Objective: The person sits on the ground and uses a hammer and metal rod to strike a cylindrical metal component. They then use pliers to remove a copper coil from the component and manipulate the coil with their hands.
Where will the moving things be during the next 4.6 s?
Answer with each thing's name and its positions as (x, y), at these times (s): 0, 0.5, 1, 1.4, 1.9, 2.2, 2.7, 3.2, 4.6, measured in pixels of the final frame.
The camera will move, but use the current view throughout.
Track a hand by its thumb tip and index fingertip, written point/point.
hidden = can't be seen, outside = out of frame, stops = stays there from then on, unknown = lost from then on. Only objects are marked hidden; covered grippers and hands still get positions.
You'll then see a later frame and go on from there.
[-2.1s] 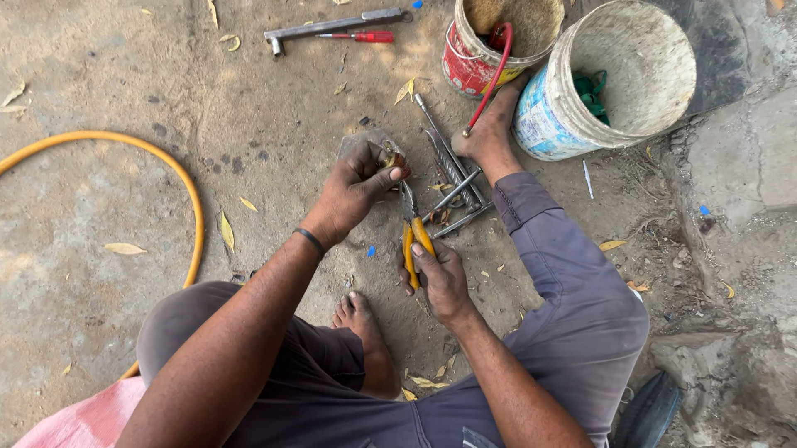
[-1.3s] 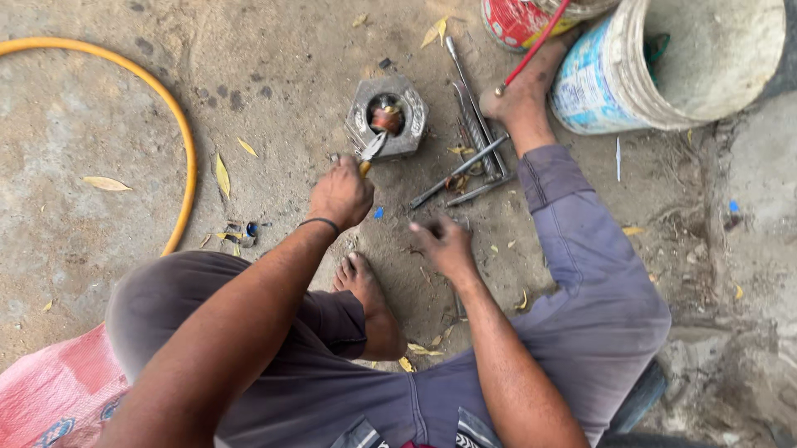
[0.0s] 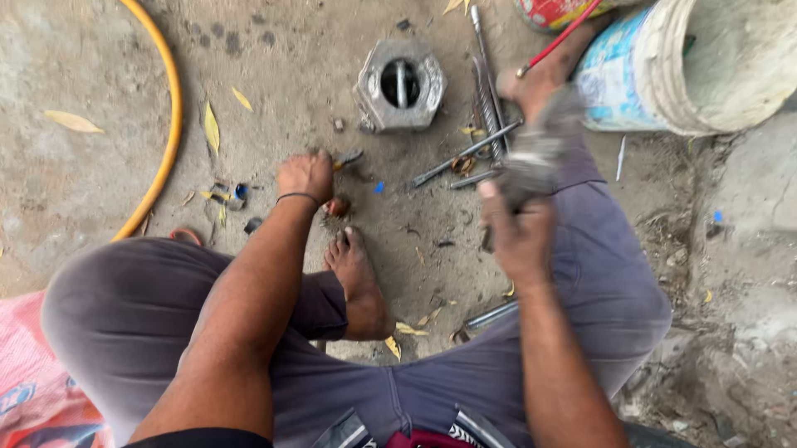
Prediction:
yellow-handled pliers: (340, 163) (317, 162) stops
metal-handled hammer: (529, 180) (441, 228) (442, 209) (492, 230) (448, 216) (447, 178) (454, 151) (428, 151) (427, 148)
cylindrical copper-wound component: (336, 207) (357, 201) (380, 195) (412, 109) (407, 109) (403, 115) (404, 114) (403, 117) (407, 98)
left hand: (323, 163)/(323, 164) (359, 194)/(354, 198) (401, 196)/(401, 179) (424, 118)/(415, 91) (418, 123)/(408, 95) (410, 131)/(397, 105) (407, 130)/(399, 103) (411, 128)/(406, 102) (406, 138)/(400, 90)
right hand: (485, 187)/(490, 199) (435, 231)/(448, 214) (426, 204)/(442, 188) (575, 49)/outside (463, 185)/(487, 166) (436, 182)/(438, 196) (436, 159)/(437, 176) (416, 157)/(420, 163) (412, 158)/(420, 173)

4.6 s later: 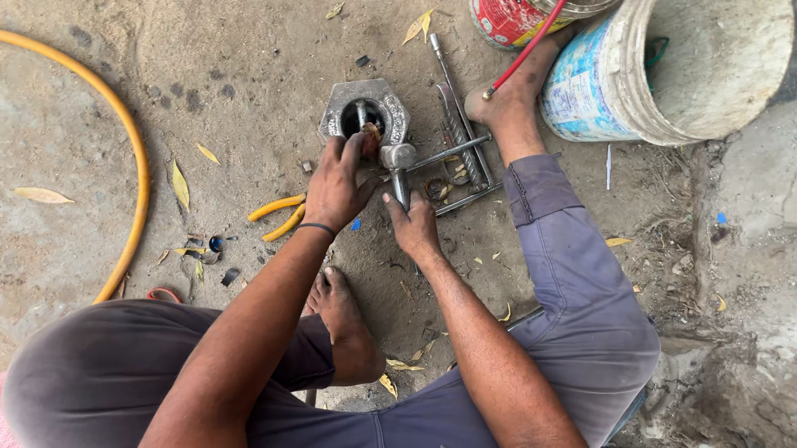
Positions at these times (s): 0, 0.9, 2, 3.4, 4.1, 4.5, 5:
metal-handled hammer: (400, 183) (400, 185) (424, 164) (433, 172) (419, 213) (383, 297) (383, 297)
cylindrical copper-wound component: (369, 139) (367, 135) (378, 147) (385, 151) (380, 151) (403, 184) (383, 180)
left hand: (374, 178)/(360, 133) (379, 148)/(362, 121) (377, 157)/(370, 132) (381, 171)/(371, 138) (380, 164)/(372, 133) (402, 193)/(394, 176) (422, 267)/(383, 248)
right hand: (385, 194)/(396, 208) (384, 197)/(394, 207) (407, 174)/(412, 192) (417, 191)/(419, 205) (404, 234)/(418, 243) (408, 222)/(447, 178) (380, 253)/(393, 249)

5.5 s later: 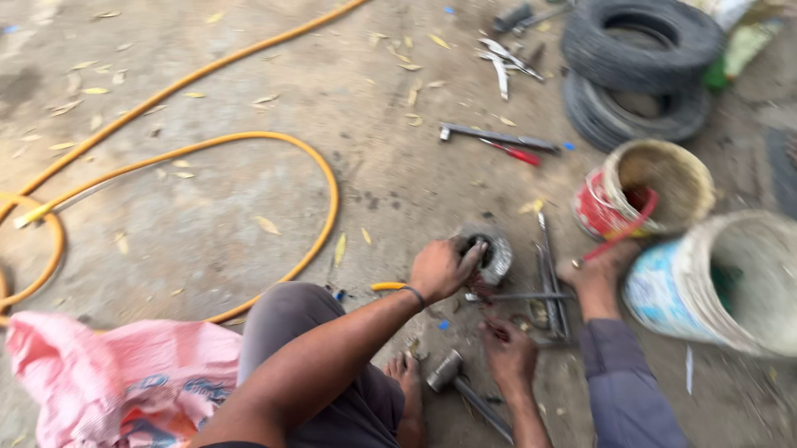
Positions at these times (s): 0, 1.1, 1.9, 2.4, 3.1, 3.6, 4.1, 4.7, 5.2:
cylindrical copper-wound component: (477, 284) (479, 319) (466, 300) (458, 288) (401, 222) (441, 224) (454, 271) (425, 230) (456, 259)
unwound copper wire coil: hidden hidden (492, 322) (503, 400) (510, 408) (557, 289) (504, 410) (491, 360) (484, 354)
left hand: (483, 247)/(460, 259) (497, 287)/(472, 300) (451, 221)/(431, 227) (484, 261)/(459, 272) (382, 157)/(386, 180) (433, 194)/(420, 213) (477, 240)/(460, 256) (440, 193)/(425, 220) (473, 233)/(450, 246)
right hand: (485, 326)/(493, 319) (464, 322)/(473, 314) (536, 357)/(575, 336) (457, 316)/(456, 339) outside (590, 390)/(660, 392) (440, 306)/(448, 313) (508, 412)/(499, 425) (459, 363)/(497, 300)

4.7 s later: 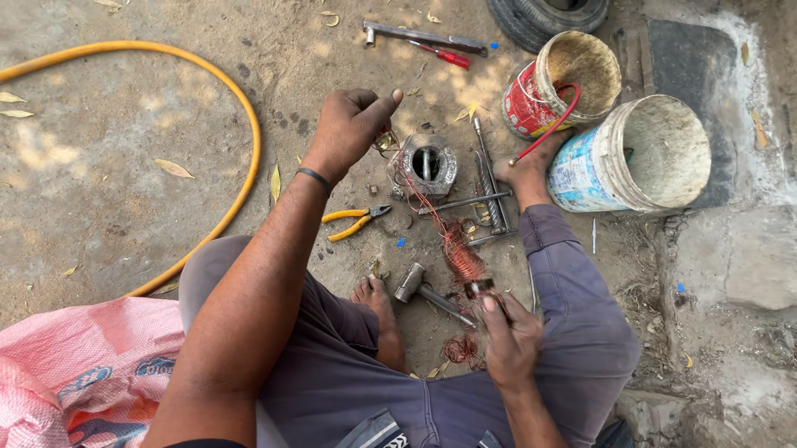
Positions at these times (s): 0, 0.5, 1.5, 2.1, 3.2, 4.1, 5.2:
cylindrical copper-wound component: (385, 139) (422, 167) (418, 188) (440, 222) (434, 234) (444, 229) (431, 221)
unwound copper wire coil: (463, 259) (466, 252) (494, 308) (433, 316) (426, 321) (428, 315) (418, 313)
left hand: (399, 94)/(383, 129) (440, 135)/(413, 154) (433, 154)/(416, 175) (466, 193)/(434, 205) (454, 209)/(421, 219) (465, 205)/(438, 214) (448, 186)/(427, 206)
right hand: (486, 299)/(477, 311) (445, 266)/(471, 200) (443, 239)/(432, 240) (446, 235)/(455, 229) (431, 247)/(447, 234) (453, 236)/(450, 244) (422, 247)/(433, 250)

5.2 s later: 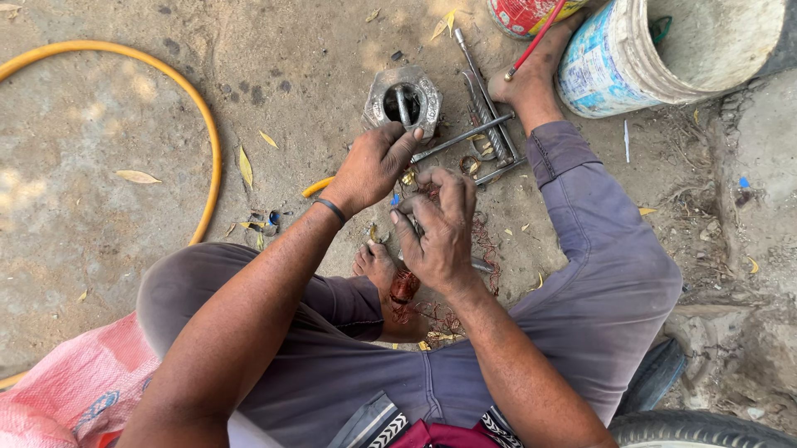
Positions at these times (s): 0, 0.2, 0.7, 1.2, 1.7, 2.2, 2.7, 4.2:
cylindrical copper-wound component: (407, 175) (389, 155) (405, 172) (398, 185) (408, 183) (410, 176) (414, 168) (434, 128)
unwound copper wire coil: (405, 287) (407, 283) (454, 259) (409, 282) (423, 290) (452, 275) (464, 288) hidden
left hand: (416, 130)/(400, 158) (397, 112)/(388, 149) (420, 142)/(408, 162) (419, 154)/(422, 175) (418, 159)/(421, 150) (423, 155)/(417, 166) (431, 129)/(418, 161) (456, 94)/(447, 113)
right hand: (396, 213)/(411, 213) (388, 222)/(405, 222) (437, 183)/(457, 202) (425, 198)/(441, 166) (424, 202)/(419, 189) (436, 179)/(439, 176) (455, 198)/(447, 171) (487, 168)/(504, 183)

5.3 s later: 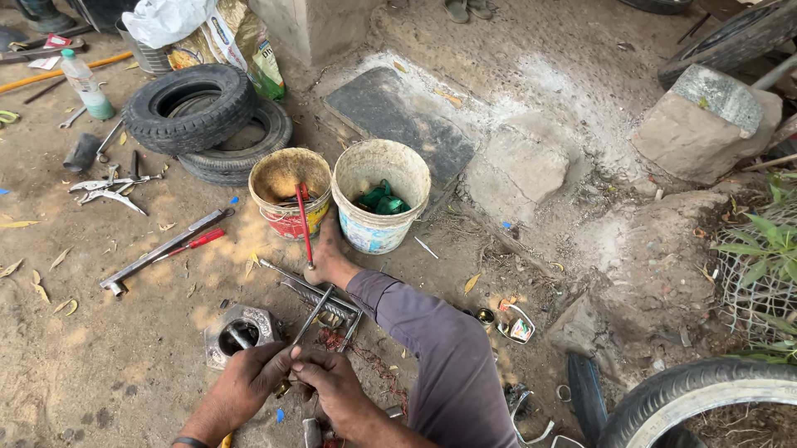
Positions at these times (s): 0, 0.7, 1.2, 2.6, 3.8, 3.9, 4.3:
cylindrical copper-wound component: (281, 386) (253, 376) (264, 371) (207, 351) (263, 363) stops
unwound copper wire coil: (331, 436) (324, 444) outside outside hidden hidden hidden
left hand: (294, 352)/(291, 365) (256, 337)/(254, 357) (246, 338)/(257, 369) (173, 325)/(199, 348) (245, 340)/(259, 370) (245, 341)/(258, 367) (248, 337)/(256, 360)
right hand: (295, 365)/(289, 373) (272, 405)/(291, 402) (297, 374)/(298, 370) (295, 395)/(294, 397) (276, 398)/(273, 380) (276, 403)/(274, 377) (264, 407)/(270, 386)

